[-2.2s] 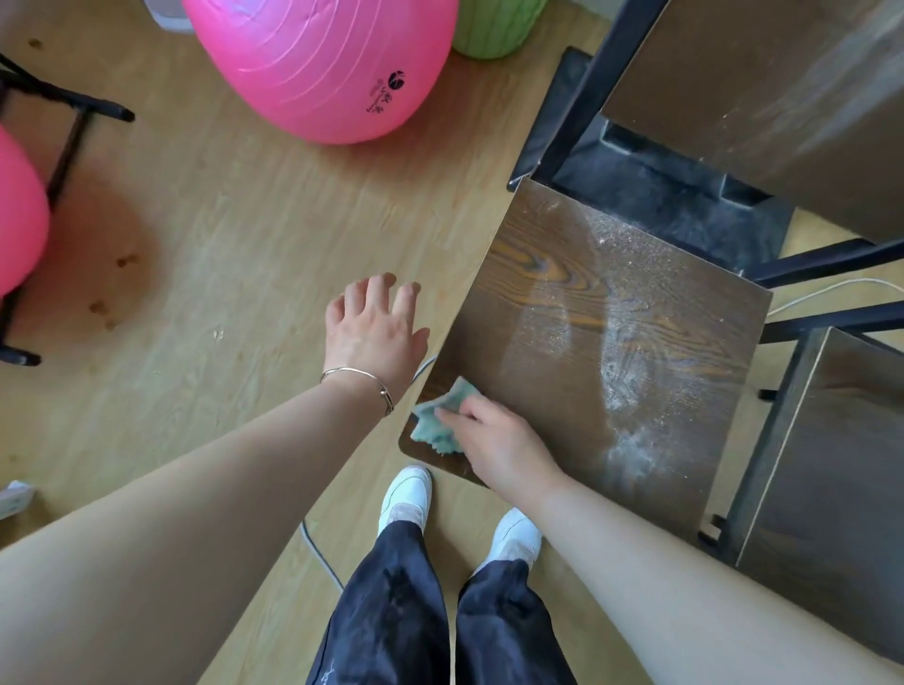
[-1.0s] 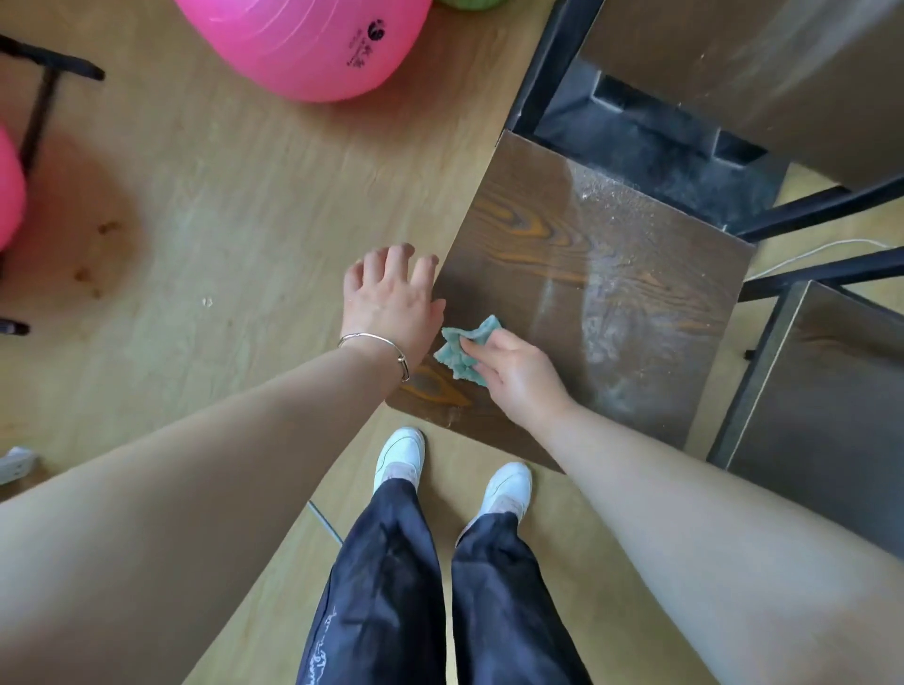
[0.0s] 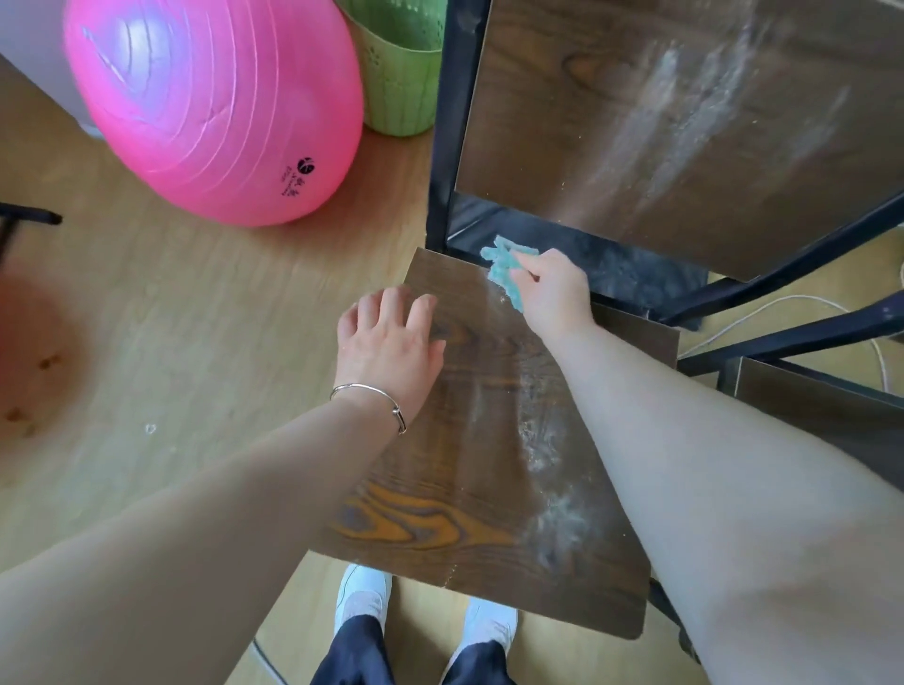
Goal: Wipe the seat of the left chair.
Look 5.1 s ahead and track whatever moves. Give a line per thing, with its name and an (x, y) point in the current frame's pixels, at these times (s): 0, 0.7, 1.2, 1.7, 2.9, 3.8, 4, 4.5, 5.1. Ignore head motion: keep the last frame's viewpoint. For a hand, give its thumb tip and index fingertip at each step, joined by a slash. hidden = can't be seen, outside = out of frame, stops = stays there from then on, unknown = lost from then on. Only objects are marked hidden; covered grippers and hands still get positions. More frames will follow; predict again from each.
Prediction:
light teal cleaning cloth: (507, 268) (451, 413) (428, 572) (551, 287) (464, 479) (559, 315) (558, 318) (522, 500) (587, 445)
left hand: (436, 337)/(423, 299) (395, 398)/(376, 359) (392, 467)/(376, 423) (426, 405)/(410, 364) (401, 450)/(382, 410) (445, 384)/(429, 344) (441, 385)/(428, 344) (443, 452)/(428, 407) (477, 452)/(462, 410)
right hand: (521, 263)/(522, 254) (454, 430)/(449, 406) (442, 588)/(426, 565) (559, 285)/(563, 284) (462, 481)/(470, 479) (563, 314)/(572, 292) (565, 323)/(567, 305) (525, 511)/(532, 508) (592, 448)/(592, 442)

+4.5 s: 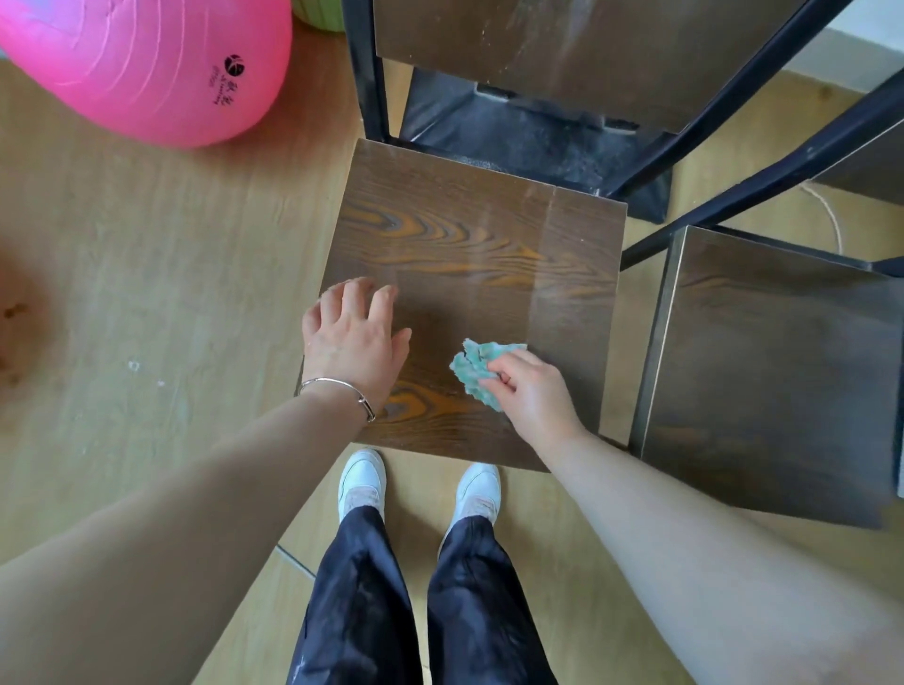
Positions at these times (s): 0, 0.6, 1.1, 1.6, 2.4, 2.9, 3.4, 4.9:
light teal cleaning cloth: (483, 371) (538, 314) (564, 191) (529, 309) (578, 335) (602, 208) (586, 284) (617, 213)
left hand: (401, 329)/(384, 291) (433, 326)/(417, 290) (494, 249)/(481, 213) (493, 316)/(478, 278) (502, 361)/(490, 322) (545, 261)/(533, 223) (535, 294)/(520, 258) (502, 256)/(489, 219)
right hand: (486, 380)/(492, 378) (542, 316)/(543, 312) (572, 184)/(578, 180) (542, 319)/(540, 316) (591, 345)/(588, 344) (618, 206)/(617, 201) (603, 291)/(598, 292) (631, 206)/(632, 208)

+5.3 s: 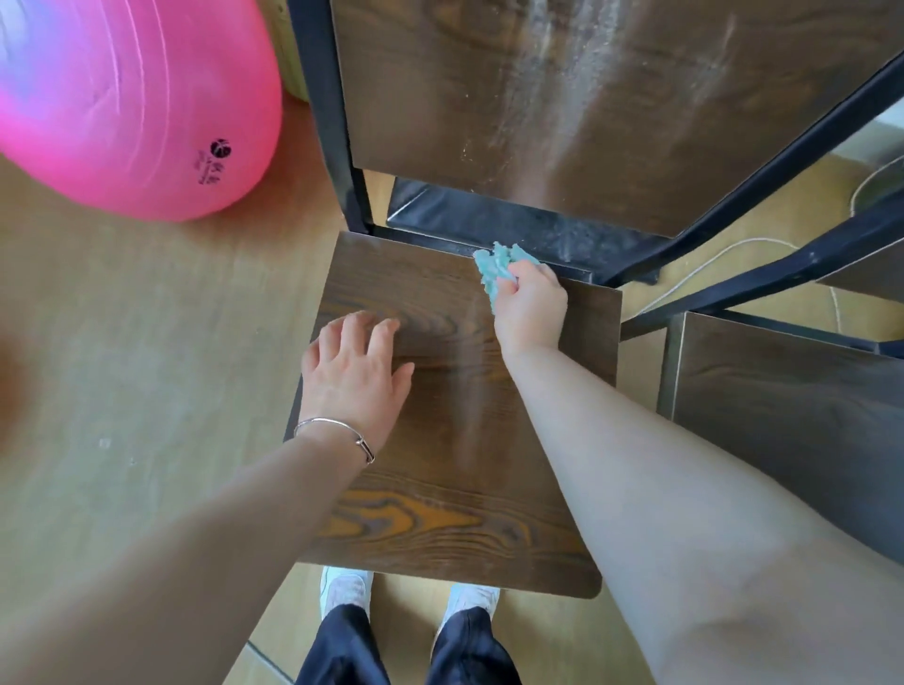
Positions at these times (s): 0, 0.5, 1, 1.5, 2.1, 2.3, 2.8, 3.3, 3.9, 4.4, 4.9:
light teal cleaning cloth: (499, 270) (352, 255) (321, 355) (321, 523) (460, 260) (456, 260) (334, 251) (288, 391) (291, 526) (421, 267) (387, 305)
left hand: (405, 362)/(387, 322) (298, 367)/(278, 330) (257, 408)/(232, 370) (256, 524)/(233, 480) (316, 399)/(291, 363) (337, 372)/(317, 335) (289, 388)/(269, 351) (229, 465)/(207, 425) (238, 553)/(215, 510) (294, 364)/(274, 325) (310, 368)/(293, 330)
right hand: (512, 274)/(512, 268) (365, 251)/(365, 243) (340, 360)/(334, 356) (337, 536)/(328, 527) (470, 255)/(475, 244) (468, 255)/(472, 250) (343, 247)/(345, 236) (303, 400)/(305, 396) (304, 543)/(297, 533) (433, 268)/(435, 258) (397, 309)/(397, 299)

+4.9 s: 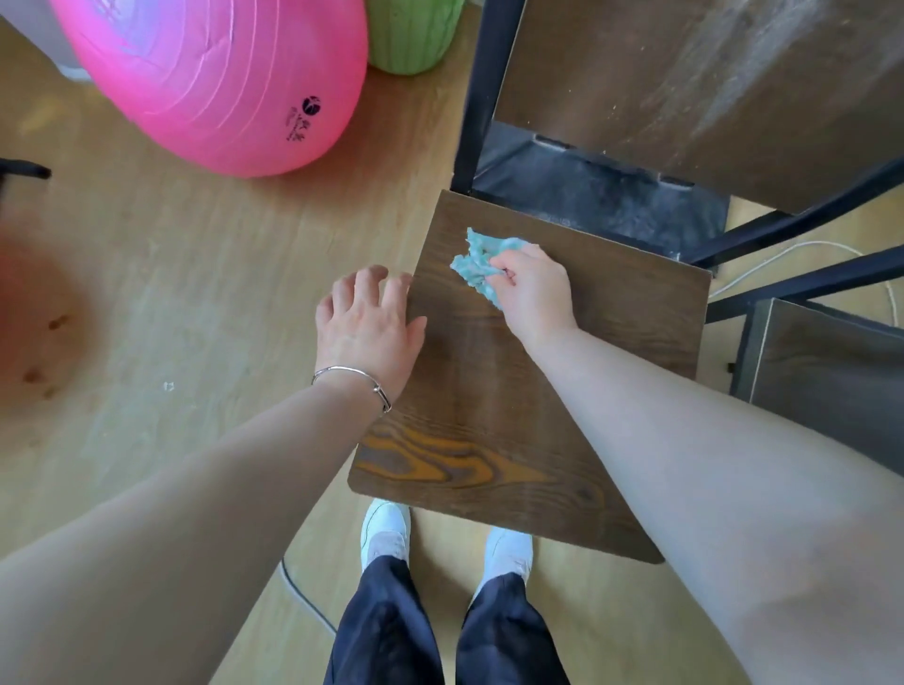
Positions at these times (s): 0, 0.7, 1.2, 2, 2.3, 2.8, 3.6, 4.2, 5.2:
light teal cleaning cloth: (483, 264) (445, 474) (607, 244) (528, 362) (509, 446) (534, 445) (591, 302) (557, 508) (684, 289)
left hand: (416, 316)/(400, 279) (397, 452)/(378, 417) (507, 307)/(490, 270) (489, 357)/(472, 322) (469, 415)/(453, 376) (477, 449)/(459, 409) (519, 348)/(500, 310) (501, 461)/(483, 421) (620, 346)/(607, 304)
right hand: (494, 268)/(493, 259) (462, 487)/(453, 475) (625, 242)/(623, 235) (543, 377)/(533, 370) (527, 463)/(517, 455) (553, 454)/(544, 441) (597, 293)/(605, 303) (559, 513)/(582, 519) (694, 276)/(697, 278)

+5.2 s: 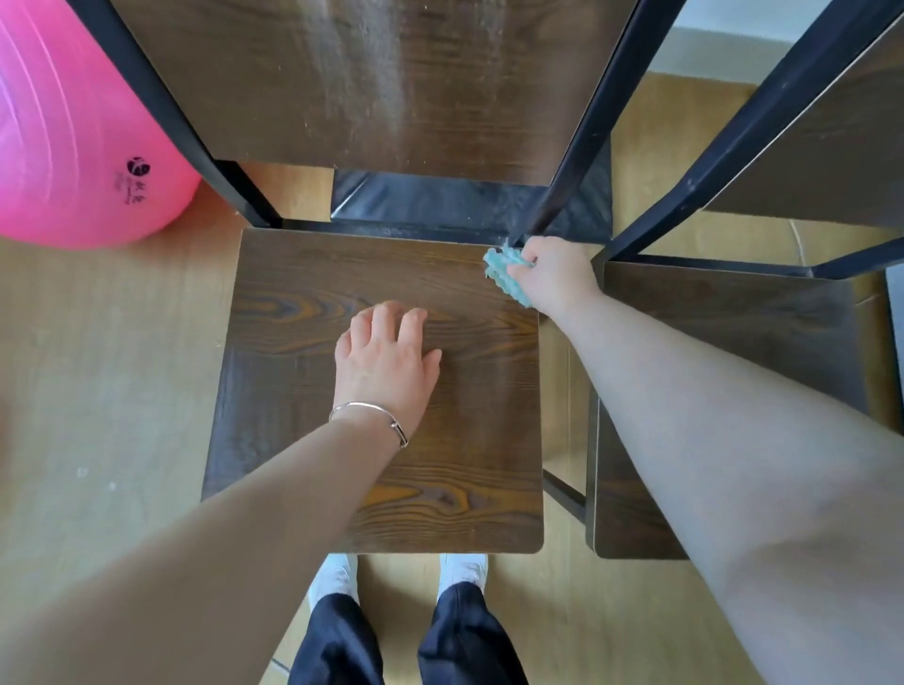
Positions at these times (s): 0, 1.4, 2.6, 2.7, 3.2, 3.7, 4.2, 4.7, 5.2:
light teal cleaning cloth: (508, 273) (525, 532) (264, 526) (237, 527) (142, 504) (365, 383) (406, 360) stops
left hand: (432, 347)/(415, 308) (367, 517)/(363, 467) (109, 496)/(103, 450) (90, 497)/(84, 449) (2, 498)/outside (249, 387)/(236, 342) (363, 358)/(354, 328) (365, 358)/(374, 362) (350, 344)/(367, 335)
right hand: (510, 259)/(521, 259) (537, 527)/(542, 553) (274, 524)/(274, 551) (247, 525)/(248, 553) (145, 507)/(158, 514) (383, 361)/(393, 391) (418, 360)/(417, 350) (426, 359)/(412, 346) (444, 358)/(441, 354)

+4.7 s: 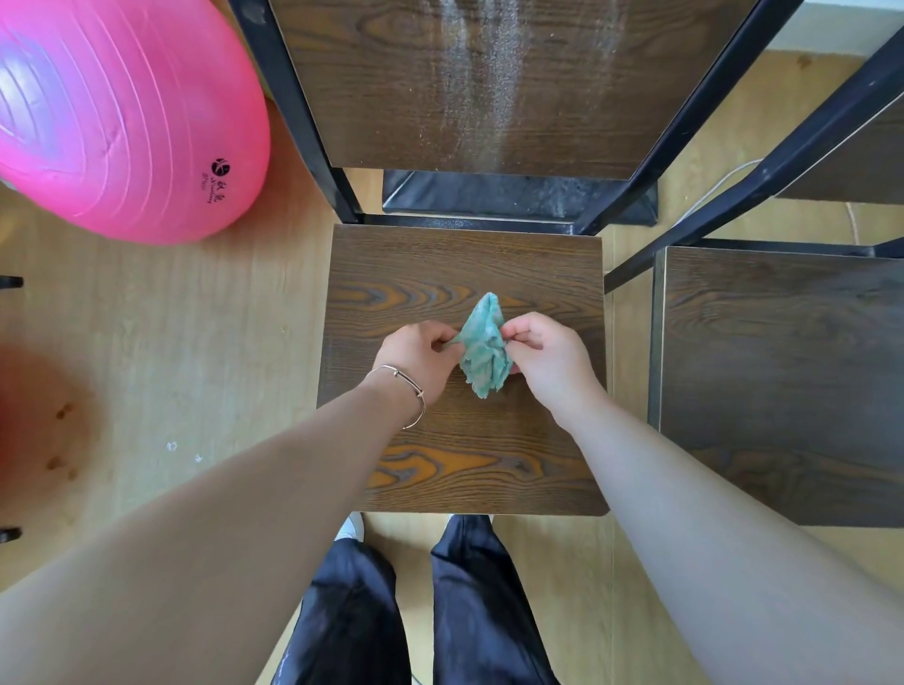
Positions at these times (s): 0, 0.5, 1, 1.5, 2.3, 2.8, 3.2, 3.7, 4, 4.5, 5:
light teal cleaning cloth: (483, 346) (488, 344) (516, 358) (470, 374) (543, 286) (485, 327) (355, 440) (425, 405) (575, 291) (559, 247) (378, 292)
left hand: (458, 341)/(464, 345) (445, 328)/(456, 321) (451, 378)/(463, 371) (414, 390)/(399, 343) (365, 369)/(344, 327) (351, 377)/(340, 325) (278, 432)/(268, 380) (293, 428)/(289, 379) (418, 330)/(415, 286) (422, 304)/(415, 264) (289, 347)/(275, 306)
right hand: (510, 341)/(497, 330) (523, 341)/(521, 337) (579, 365)/(572, 358) (485, 389)/(488, 364) (553, 292)/(549, 272) (489, 334)/(488, 322) (353, 460)/(351, 452) (433, 415)/(427, 386) (580, 293)/(585, 271) (561, 259)/(569, 232) (379, 296)/(386, 290)

